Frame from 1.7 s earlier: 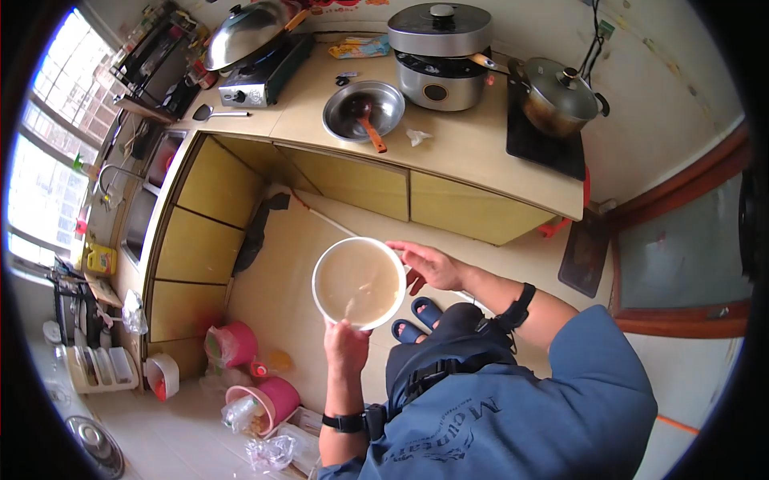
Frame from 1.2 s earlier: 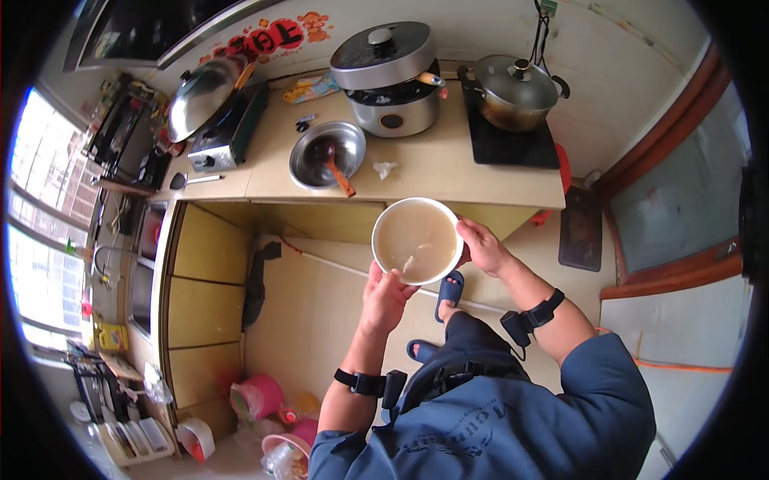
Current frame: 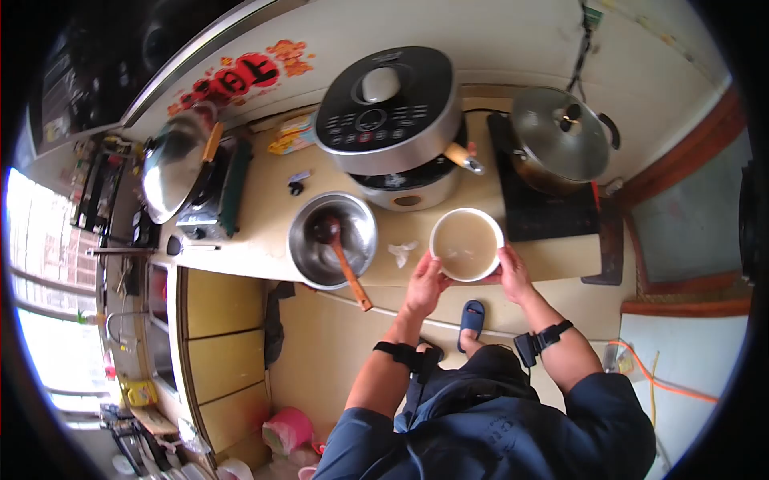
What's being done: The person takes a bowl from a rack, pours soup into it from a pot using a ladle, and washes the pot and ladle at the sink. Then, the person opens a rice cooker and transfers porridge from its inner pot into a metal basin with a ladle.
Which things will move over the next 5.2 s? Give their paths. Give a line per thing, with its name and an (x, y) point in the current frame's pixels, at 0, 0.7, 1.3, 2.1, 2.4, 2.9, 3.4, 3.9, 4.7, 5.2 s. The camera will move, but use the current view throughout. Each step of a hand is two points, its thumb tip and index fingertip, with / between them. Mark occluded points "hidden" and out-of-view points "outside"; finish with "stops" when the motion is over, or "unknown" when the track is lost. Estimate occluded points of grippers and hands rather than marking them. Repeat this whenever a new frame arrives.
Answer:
stainless steel basin: (332, 241) (332, 241) (332, 241) (250, 301) (221, 340) (186, 390) (157, 383) (153, 361) stops
wooden ladle: (345, 263) (345, 263) (340, 258) (278, 294) (247, 334) (205, 381) (172, 382) (165, 359) (155, 348) (153, 354)
left hand: (435, 257)/(440, 244) (347, 389)/(352, 394) (310, 297)/(325, 299) (259, 336)/(269, 339) (238, 369)/(246, 370) (203, 407)/(209, 407) (171, 400)/(174, 398) (162, 375)/(164, 374) stops
right hand: (501, 248)/(494, 238) (440, 304)/(437, 304) (349, 295)/(349, 301) (308, 311)/(313, 300) (262, 341)/(258, 330) (190, 377)/(194, 371) (140, 315)/(137, 306) (145, 308)/(141, 304) (145, 354)/(147, 349) (147, 360)/(144, 360)

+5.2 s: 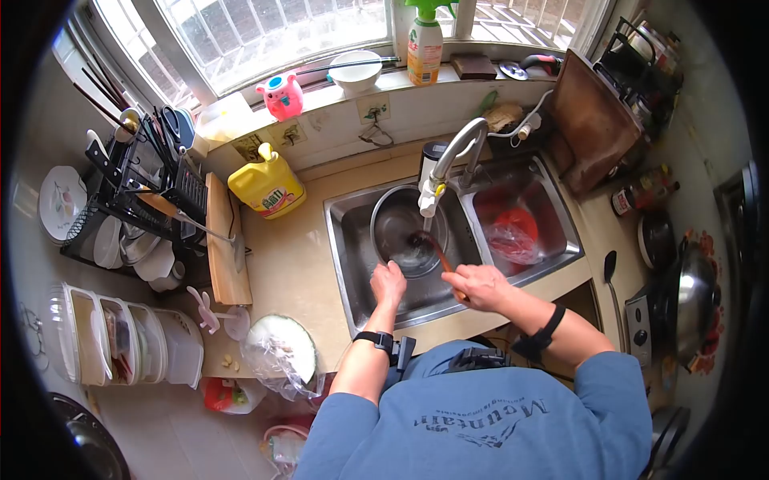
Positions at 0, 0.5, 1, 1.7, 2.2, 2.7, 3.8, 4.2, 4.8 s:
stainless steel basin: (408, 232) (437, 253) (416, 249) (416, 221) (415, 248) (446, 253) (408, 232) (410, 244) (413, 245)
wooden ladle: (441, 260) (451, 251) (451, 252) (468, 244) (449, 264) (471, 246) (435, 257) (452, 241) (452, 239)
left hand: (390, 261)/(390, 275) (409, 274)/(415, 283) (389, 266)/(392, 278) (403, 254)/(408, 257) (391, 262)/(396, 273) (411, 271)/(412, 278) (383, 251)/(379, 262) (385, 265)/(385, 275) (390, 267)/(389, 278)
right hand: (457, 290)/(449, 277) (470, 284)/(465, 276) (465, 278)/(454, 269) (482, 281)/(473, 267) (460, 272)/(452, 264) (481, 262)/(477, 252) (454, 273)/(447, 264) (465, 247)/(462, 241) (482, 223)/(476, 227)

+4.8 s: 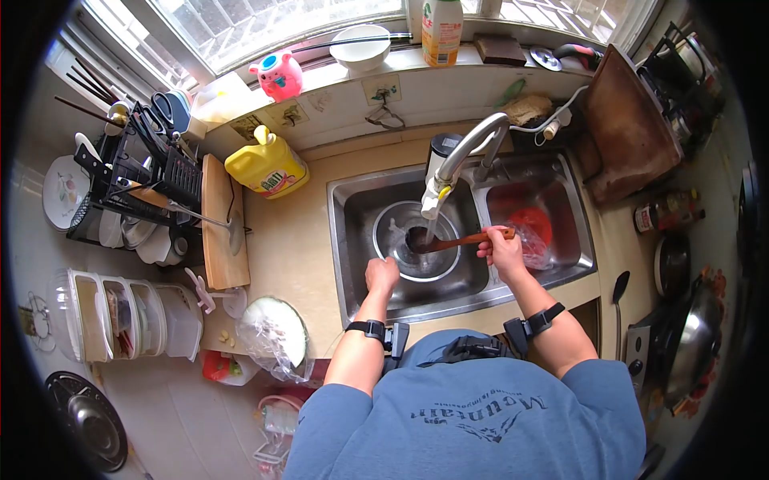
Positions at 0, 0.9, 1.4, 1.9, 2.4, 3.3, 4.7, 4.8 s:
stainless steel basin: (416, 240) (412, 242) (421, 247) (406, 246) (420, 244) (404, 260) stops
wooden ladle: (457, 241) (442, 241) (441, 228) (444, 228) (454, 225) (454, 243) stops
left hand: (389, 259)/(388, 270) (385, 262)/(386, 272) (393, 261)/(391, 270) (383, 262)/(382, 272) (396, 255)/(392, 266) (430, 222)/(440, 224) (424, 203)/(432, 209) (434, 206)/(431, 207)
right hand: (491, 228)/(484, 231) (465, 267)/(453, 259) (436, 234)/(433, 228) (431, 232)/(432, 235) (434, 224)/(431, 220) (443, 231)/(439, 223) (467, 251)/(463, 241) (474, 257)/(464, 241)

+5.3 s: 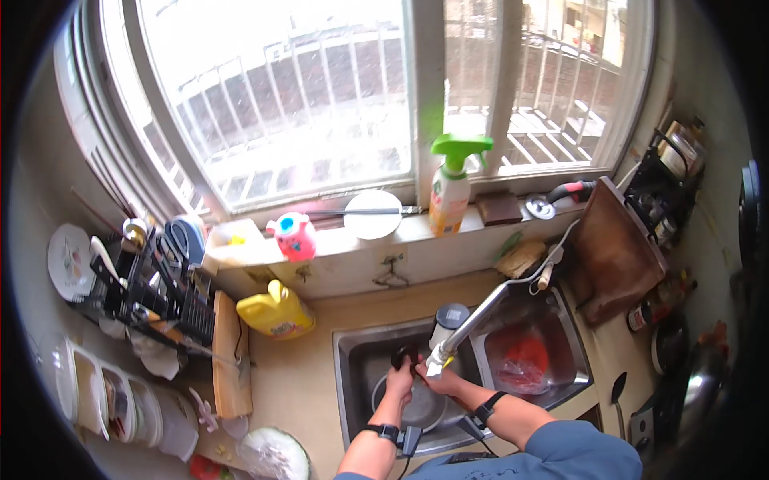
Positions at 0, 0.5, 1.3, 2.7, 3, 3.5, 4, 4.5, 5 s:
wooden ladle: (415, 365) (450, 388) (447, 382) (385, 424) (375, 411) (327, 374) (231, 294) (230, 294) (205, 274)
left hand: (405, 356)/(411, 355) (429, 368)/(422, 364) (421, 368)/(426, 371) (390, 438)/(394, 436) (406, 434)/(406, 430) (349, 393)/(349, 394) (258, 302)/(259, 308) (256, 302)/(254, 300) (241, 295)/(241, 292)
right hand: (415, 373)/(412, 366) (455, 394)/(458, 400) (464, 393)/(465, 388) (387, 405)/(384, 409) (388, 411)/(379, 399) (415, 421)/(408, 400) (430, 418)/(427, 396) stops

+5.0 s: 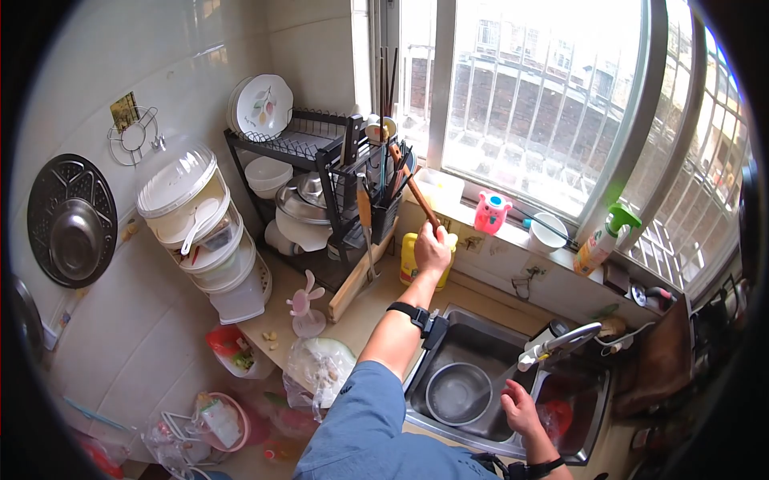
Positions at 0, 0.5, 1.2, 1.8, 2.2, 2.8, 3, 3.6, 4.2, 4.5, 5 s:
stainless steel basin: (458, 394) (458, 394) (458, 394) (458, 394) (458, 394) (471, 381) (487, 371) (485, 383) (500, 393) (499, 388) (497, 384)
wooden ladle: (418, 194) (420, 196) (416, 192) (412, 199) (393, 203) stops
left hand: (441, 225)/(437, 224) (441, 224)/(438, 226) (442, 221)/(440, 223) (428, 226)/(426, 225) (444, 344)/(440, 338) (451, 382)/(446, 388) (466, 376)/(458, 383) (465, 385)/(465, 391) (482, 405)/(489, 397) (475, 409)/(481, 407) (473, 392)/(483, 387)

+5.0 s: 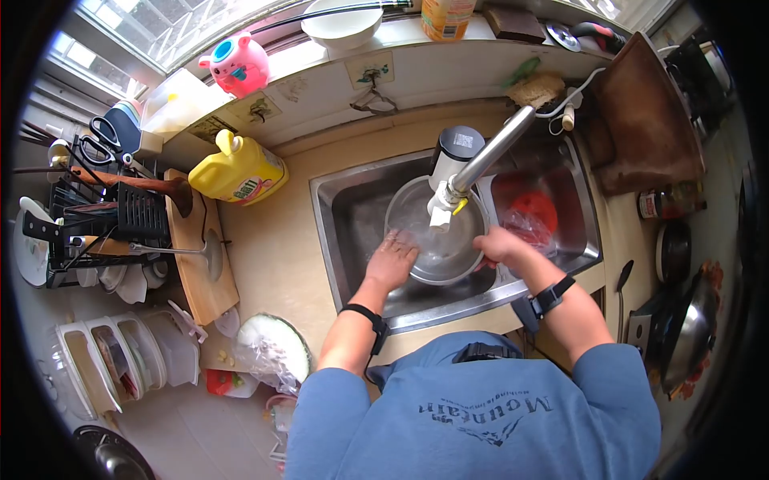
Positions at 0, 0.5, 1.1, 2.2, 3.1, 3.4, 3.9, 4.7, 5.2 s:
stainless steel basin: (436, 230) (443, 222) (442, 236) (423, 244) (422, 267) (412, 246) (411, 226) (418, 259) (435, 259)
left hand: (414, 261)/(421, 247) (444, 272)/(450, 258) (419, 273)/(429, 257) (442, 246)/(416, 222) (427, 221)/(411, 217) (381, 248)/(375, 259) (408, 241)/(409, 223) (389, 270)/(393, 277) (404, 265)/(406, 272)
right hand: (473, 240)/(473, 249) (475, 248)/(466, 250) (481, 240)/(479, 242) (460, 264)/(458, 269) (466, 272)/(469, 280) (456, 239)/(454, 240) (440, 223)/(431, 221) (508, 190)/(502, 179) (516, 163)/(511, 168)

